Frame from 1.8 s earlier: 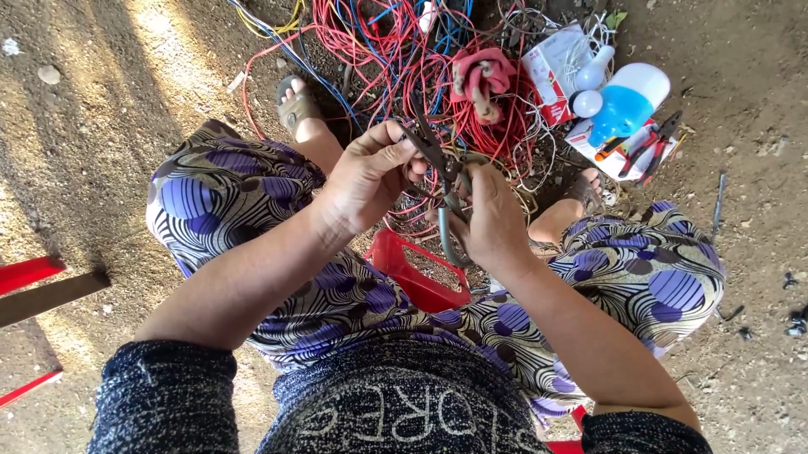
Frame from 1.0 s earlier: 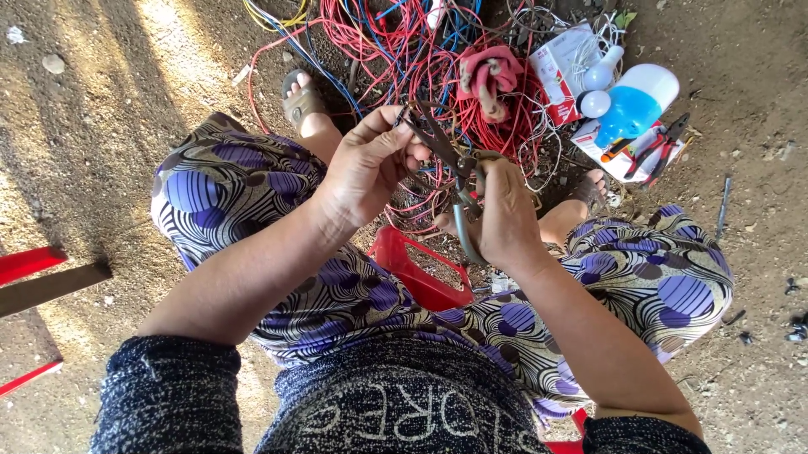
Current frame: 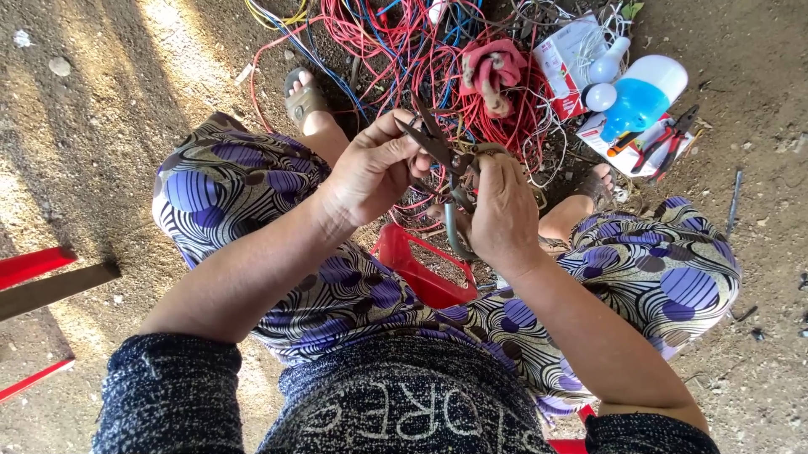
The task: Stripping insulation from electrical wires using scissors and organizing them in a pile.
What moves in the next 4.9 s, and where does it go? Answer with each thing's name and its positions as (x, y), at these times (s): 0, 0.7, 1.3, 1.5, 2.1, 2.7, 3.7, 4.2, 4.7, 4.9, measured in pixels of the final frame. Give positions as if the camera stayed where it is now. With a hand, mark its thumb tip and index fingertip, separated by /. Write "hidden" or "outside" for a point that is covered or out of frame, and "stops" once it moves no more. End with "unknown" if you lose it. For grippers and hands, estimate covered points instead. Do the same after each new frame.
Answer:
large scissors with grey-green handles: (457, 168) (483, 158) (478, 164) (477, 163) (469, 161) (462, 162) (459, 192) (475, 169) (467, 178) (467, 176)
short black-insulated copper wire: (415, 130) (400, 113) (392, 104) (388, 102) (391, 110) (389, 106) (383, 111) (376, 108) (378, 114) (379, 116)
left hand: (417, 134)/(419, 127) (405, 123)/(405, 108) (396, 116)/(398, 99) (402, 122)/(398, 98) (408, 125)/(393, 114) (401, 117)/(390, 113) (387, 118)/(397, 98) (385, 118)/(379, 94) (391, 126)/(386, 98) (396, 134)/(392, 102)
right hand: (436, 202)/(472, 171) (454, 204)/(503, 166) (467, 199)/(511, 165) (464, 197)/(511, 161) (459, 192)/(504, 158) (461, 192)/(484, 170) (473, 217)/(454, 215) (456, 216)/(504, 171) (466, 210)/(500, 181) (460, 206)/(500, 178)

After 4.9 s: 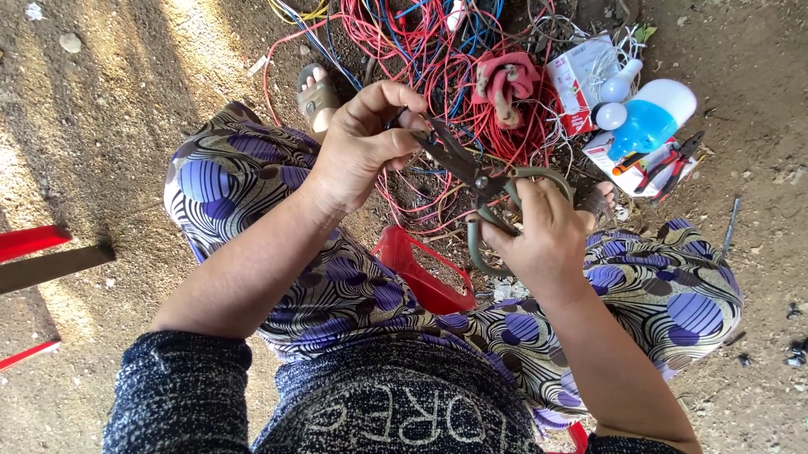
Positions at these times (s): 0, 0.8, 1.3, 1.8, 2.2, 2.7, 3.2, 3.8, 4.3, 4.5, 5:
large scissors with grey-green handles: (484, 185) (481, 189) (516, 173) (530, 152) (517, 143) (519, 144) (484, 173) (509, 147) (450, 185) (492, 158) (477, 163)
short black-insulated copper wire: (407, 120) (409, 125) (424, 123) (465, 168) (465, 174) (466, 177) (457, 178) (464, 173) (441, 194) (457, 178) (409, 143)
left hand: (421, 139)/(421, 107) (419, 146)/(420, 111) (430, 144)/(427, 103) (468, 170)/(468, 144) (463, 179)/(462, 154) (463, 193)/(468, 158) (457, 190)/(460, 170) (456, 174)/(469, 163) (453, 183)/(460, 182) (451, 180)/(458, 177) (414, 127)/(425, 125)
right hand: (474, 214)/(516, 190) (474, 218)/(515, 194) (489, 225)/(498, 190) (476, 186)/(497, 166) (475, 182)/(490, 160) (484, 179)/(496, 155) (486, 185)/(499, 170) (483, 172)/(496, 153) (466, 188)/(472, 170) (480, 182)/(484, 159) (447, 208)/(499, 163)

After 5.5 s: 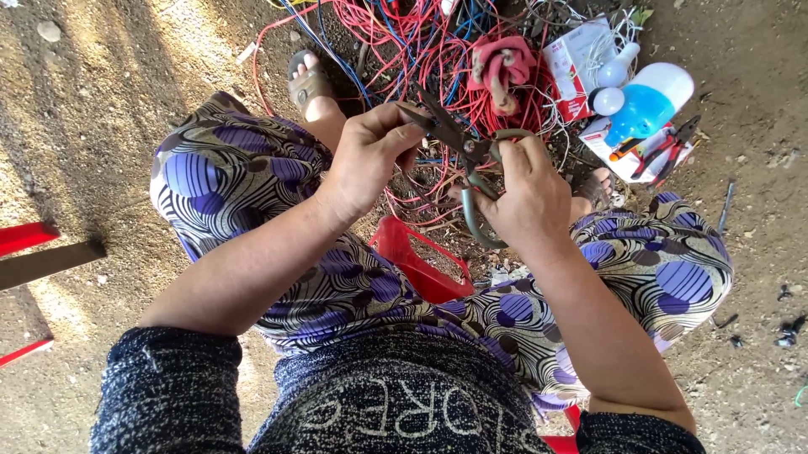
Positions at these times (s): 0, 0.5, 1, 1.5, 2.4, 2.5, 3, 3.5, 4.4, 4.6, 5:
large scissors with grey-green handles: (471, 151) (472, 155) (469, 155) (469, 152) (507, 146) (502, 144) (507, 143) (485, 144) (470, 148) stops
short black-insulated copper wire: (414, 129) (419, 127) (415, 127) (420, 136) (460, 172) (458, 169) (456, 161) (452, 171) (412, 123) stops
left hand: (419, 126)/(429, 134) (424, 127)/(429, 137) (421, 125)/(423, 137) (426, 134)/(435, 136) (455, 177)/(456, 175) (451, 172)/(453, 171) (444, 171)/(441, 164) (458, 169)/(453, 173) (423, 127)/(431, 130) (418, 123)/(428, 124) (418, 121)/(431, 120)
right hand: (456, 182)/(498, 154) (457, 179)/(496, 159) (457, 178)/(493, 157) (449, 182)/(496, 153) (476, 171)/(485, 141) (480, 172)/(490, 145) (486, 180)/(495, 144) (483, 187)/(485, 159) (474, 194)/(502, 148) (457, 197)/(506, 149) (453, 206)/(501, 161)

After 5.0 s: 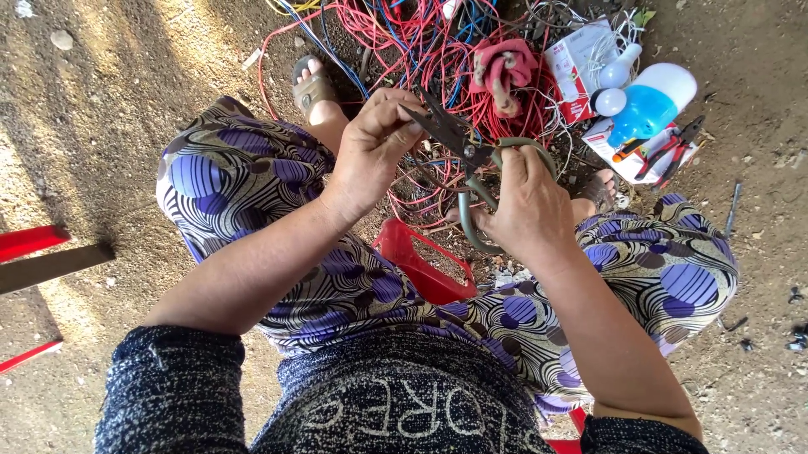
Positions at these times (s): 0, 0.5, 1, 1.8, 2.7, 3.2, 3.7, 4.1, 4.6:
large scissors with grey-green handles: (471, 154) (473, 155) (478, 161) (481, 157) (479, 174) (482, 164) (478, 164) (480, 164) (498, 151)
short black-insulated copper wire: (414, 121) (413, 121) (424, 119) (415, 119) (422, 121) (423, 125) (420, 132) (423, 131) (451, 160)
left hand: (416, 121)/(428, 121) (421, 124)/(431, 125) (426, 122)/(437, 127) (418, 125)/(426, 131) (420, 122)/(430, 131) (423, 126)/(434, 127) (427, 135)/(435, 139) (427, 133)/(437, 142) (456, 174)/(445, 181)
right hand: (451, 206)/(499, 161) (470, 182)/(511, 157) (465, 193)/(490, 179) (475, 188)/(515, 158) (477, 209)/(470, 202) (458, 224)/(505, 164) (460, 204)/(503, 172) (472, 192)/(506, 174) (461, 191)/(475, 146)

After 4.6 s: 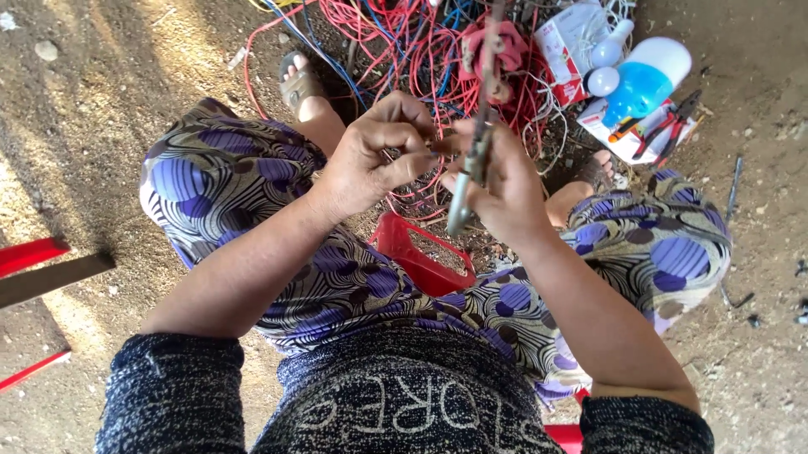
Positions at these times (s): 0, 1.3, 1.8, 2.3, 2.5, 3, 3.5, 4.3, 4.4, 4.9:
large scissors with grey-green handles: (478, 136) (479, 123) (497, 106) (468, 135) (467, 141) (454, 144) (455, 144) (446, 145) (447, 145) (466, 157)
short black-insulated copper wire: (429, 148) hidden (436, 160) (405, 108) (395, 101) (386, 93) (390, 96) (384, 98) (384, 98) (397, 95)
left hand: (435, 162)/(425, 170) (369, 84)/(369, 103) (431, 178)/(439, 172) (399, 117)/(412, 106) (397, 114)/(400, 96) (385, 108)/(391, 88) (384, 110)/(390, 101) (379, 105)/(383, 98) (380, 107)/(384, 99) (387, 109)/(393, 95)
right hand: (444, 180)/(454, 133) (451, 171)/(463, 149) (461, 158)/(473, 128) (458, 175)/(494, 149) (466, 181)/(509, 147) (463, 177)/(472, 119) (471, 177)/(465, 123) (463, 177)/(459, 126) (465, 177)/(459, 128) (473, 190)/(474, 141)

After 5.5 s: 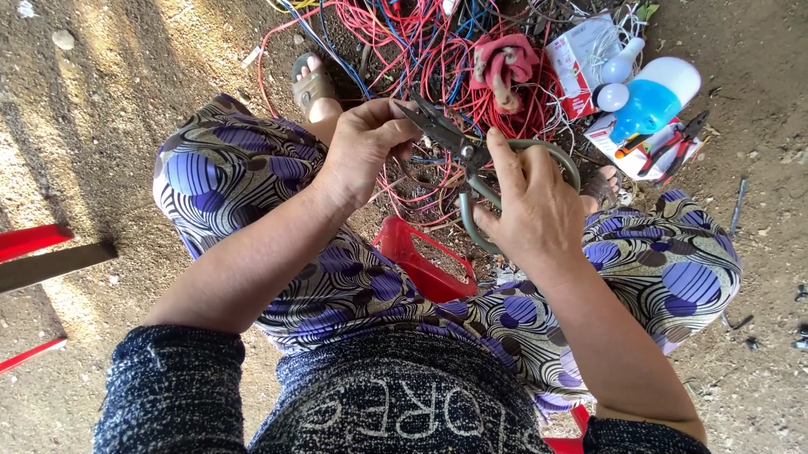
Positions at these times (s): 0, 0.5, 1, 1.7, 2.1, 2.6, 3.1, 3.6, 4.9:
large scissors with grey-green handles: (470, 154) (464, 153) (464, 153) (502, 139) (496, 145) (495, 139) (489, 149) (493, 146) (487, 143)
short black-insulated copper wire: (414, 117) (408, 117) (409, 118) (427, 132) (453, 160) (452, 158) (448, 166) (456, 156) (417, 166)
left hand: (419, 126)/(419, 115) (414, 127)/(414, 121) (413, 125)/(414, 116) (423, 142)/(429, 130) (443, 172)/(448, 160) (438, 168)/(447, 149) (451, 162)/(454, 171) (445, 153)/(454, 151) (421, 114)/(420, 130)
right hand: (474, 206)/(494, 126) (475, 188)/(486, 125) (468, 185)/(475, 132) (474, 196)/(493, 130) (472, 174)/(478, 131) (468, 173)/(480, 128) (462, 181)/(473, 136) (462, 175)/(474, 135) (454, 173)/(471, 140)

